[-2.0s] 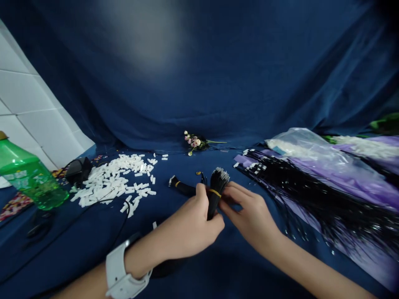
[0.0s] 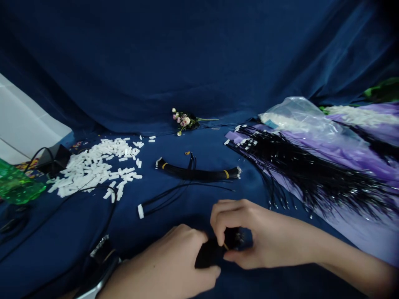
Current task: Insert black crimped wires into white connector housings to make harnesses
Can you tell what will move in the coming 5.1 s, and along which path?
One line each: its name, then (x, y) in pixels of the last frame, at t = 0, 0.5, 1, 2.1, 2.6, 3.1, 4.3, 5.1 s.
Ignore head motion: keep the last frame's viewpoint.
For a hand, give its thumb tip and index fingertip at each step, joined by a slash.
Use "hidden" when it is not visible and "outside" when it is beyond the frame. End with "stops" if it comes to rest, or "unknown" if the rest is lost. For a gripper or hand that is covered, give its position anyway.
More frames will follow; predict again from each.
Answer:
bundle of black crimped wires: (175, 270) (187, 297) (172, 265) (179, 272) (176, 281) (173, 273) (121, 172) (173, 236)
yellow rubber band: (225, 247) outside (217, 232) (217, 218) (213, 218) (222, 213) hidden (212, 148)
yellow rubber band: hidden (110, 258) (107, 262) (120, 268) (116, 274) (116, 275) (145, 246) hidden
left hand: (214, 265)/(208, 255) outside (217, 255)/(212, 261) (221, 239)/(217, 232) (214, 241)/(206, 224) (216, 243)/(205, 226) (126, 125)/(131, 125) (145, 259)/(124, 278)
right hand: (230, 250)/(222, 247) (261, 296)/(265, 297) (243, 249)/(241, 250) (248, 256)/(244, 241) (233, 232)/(225, 233) (242, 218)/(240, 225) (225, 149)/(224, 140) (203, 262)/(194, 225)

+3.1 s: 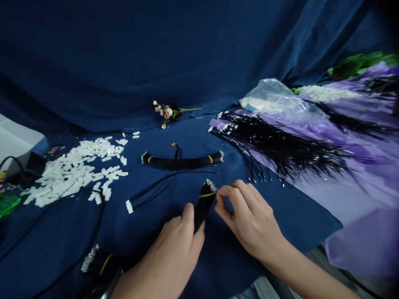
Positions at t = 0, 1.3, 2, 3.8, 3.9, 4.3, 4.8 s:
bundle of black crimped wires: (165, 253) (87, 163) (163, 222) (165, 234) (166, 235) (168, 239) (166, 233)
yellow rubber band: (209, 194) hidden (196, 136) stops
yellow rubber band: (105, 265) (129, 230) hidden (219, 204) (223, 206) (281, 178) (270, 152)
left hand: (202, 220)/(194, 208) (87, 114)/(85, 110) (135, 246)/(116, 267) (196, 223)/(198, 223) (197, 224)/(199, 224) (191, 234)/(199, 228) (187, 227)/(195, 225)
right hand: (223, 194)/(221, 200) (204, 133)/(203, 126) (192, 239)/(181, 209) (230, 207)/(228, 208) (234, 208)/(231, 209) (273, 187)/(274, 187) (274, 153)/(278, 156)

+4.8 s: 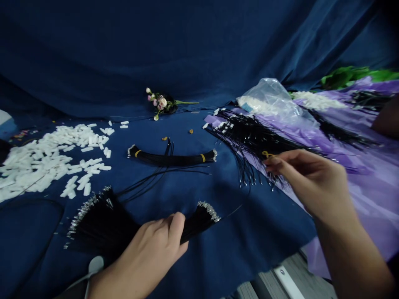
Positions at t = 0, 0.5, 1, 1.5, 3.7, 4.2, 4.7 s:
bundle of black crimped wires: (150, 237) (147, 240) (150, 241) (148, 241) (178, 212) (181, 209) (181, 209)
yellow rubber band: (267, 155) (239, 140) stops
left hand: (173, 230)/(182, 228) (176, 231)/(176, 234) (177, 242)/(180, 231) (177, 238)/(180, 232) (129, 248)/(131, 223) (76, 284)/(88, 222) (94, 240)/(104, 211)
right hand: (272, 157)/(274, 160) (251, 214)/(238, 190) (241, 230)/(219, 216) (221, 241)/(218, 230) (218, 208)/(213, 199) (231, 203)/(225, 182) (180, 167)/(182, 152)

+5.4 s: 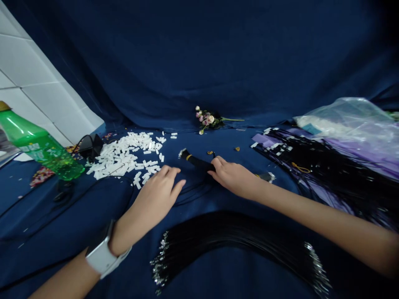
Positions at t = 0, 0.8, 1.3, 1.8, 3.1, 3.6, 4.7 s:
bundle of black crimped wires: (226, 172) (277, 163) (290, 163) (279, 167) (258, 180) hidden (285, 195)
white connector with black wires attached: (165, 203) (165, 203) (165, 203) hidden (126, 191) hidden (151, 179)
pair of thin black crimped wires: hidden (233, 184) (201, 153) (138, 94) hidden hidden hidden
left hand: (183, 180)/(182, 172) (209, 183)/(206, 175) (198, 159)/(193, 164) (142, 119)/(141, 126) (137, 189)/(133, 191) (194, 202)/(206, 195) (163, 176)/(162, 174)
right hand: (209, 175)/(210, 167) (262, 161)/(267, 154) (271, 159)/(277, 154) (261, 164)/(266, 159) (249, 177)/(253, 170) (196, 196)/(195, 193) (300, 176)/(312, 190)

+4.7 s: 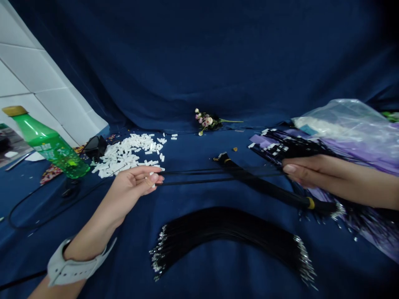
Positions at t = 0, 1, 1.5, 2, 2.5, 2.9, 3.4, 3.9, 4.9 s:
bundle of black crimped wires: (274, 190) (259, 182) (238, 143) (230, 150) stops
white connector with black wires attached: (152, 175) (166, 189) (170, 188) (177, 187) (181, 189) (187, 186) (185, 191) (185, 198) (190, 204)
single black crimped wire: hidden hidden hidden hidden hidden (225, 191) (216, 208) (217, 200) (221, 200)
left hand: (161, 173)/(162, 172) (169, 191)/(174, 189) (173, 191)/(179, 185) (184, 192)/(183, 186) (185, 191)/(186, 184) (192, 186)/(190, 181) (189, 190)/(189, 185) (189, 196)/(189, 190) (195, 203)/(195, 196)
right hand: (285, 172)/(299, 186) (244, 179)/(248, 173) (221, 143)/(224, 139) (200, 203)/(197, 193) (202, 229)/(204, 243) (218, 194)/(208, 193) (207, 208)/(203, 213) (222, 203)/(214, 202) (221, 202)/(217, 203)

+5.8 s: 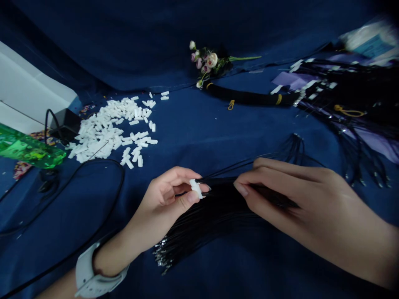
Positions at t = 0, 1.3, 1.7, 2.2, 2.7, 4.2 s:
white connector with black wires attached: (196, 189) (197, 185) (198, 189) (189, 180) (183, 176) (187, 182)
single black crimped wire: hidden hidden hidden (228, 195) (234, 208) (230, 183)
left hand: (204, 189)/(202, 179) (205, 185)/(202, 170) (205, 192)/(203, 184) (197, 186)/(194, 175) (190, 175)/(188, 167) (196, 183)/(192, 173)
right hand: (246, 186)/(239, 191) (242, 222)/(224, 229) (217, 224)/(205, 227) (230, 197)/(212, 197) (248, 204)/(225, 210) (215, 183)/(212, 190)

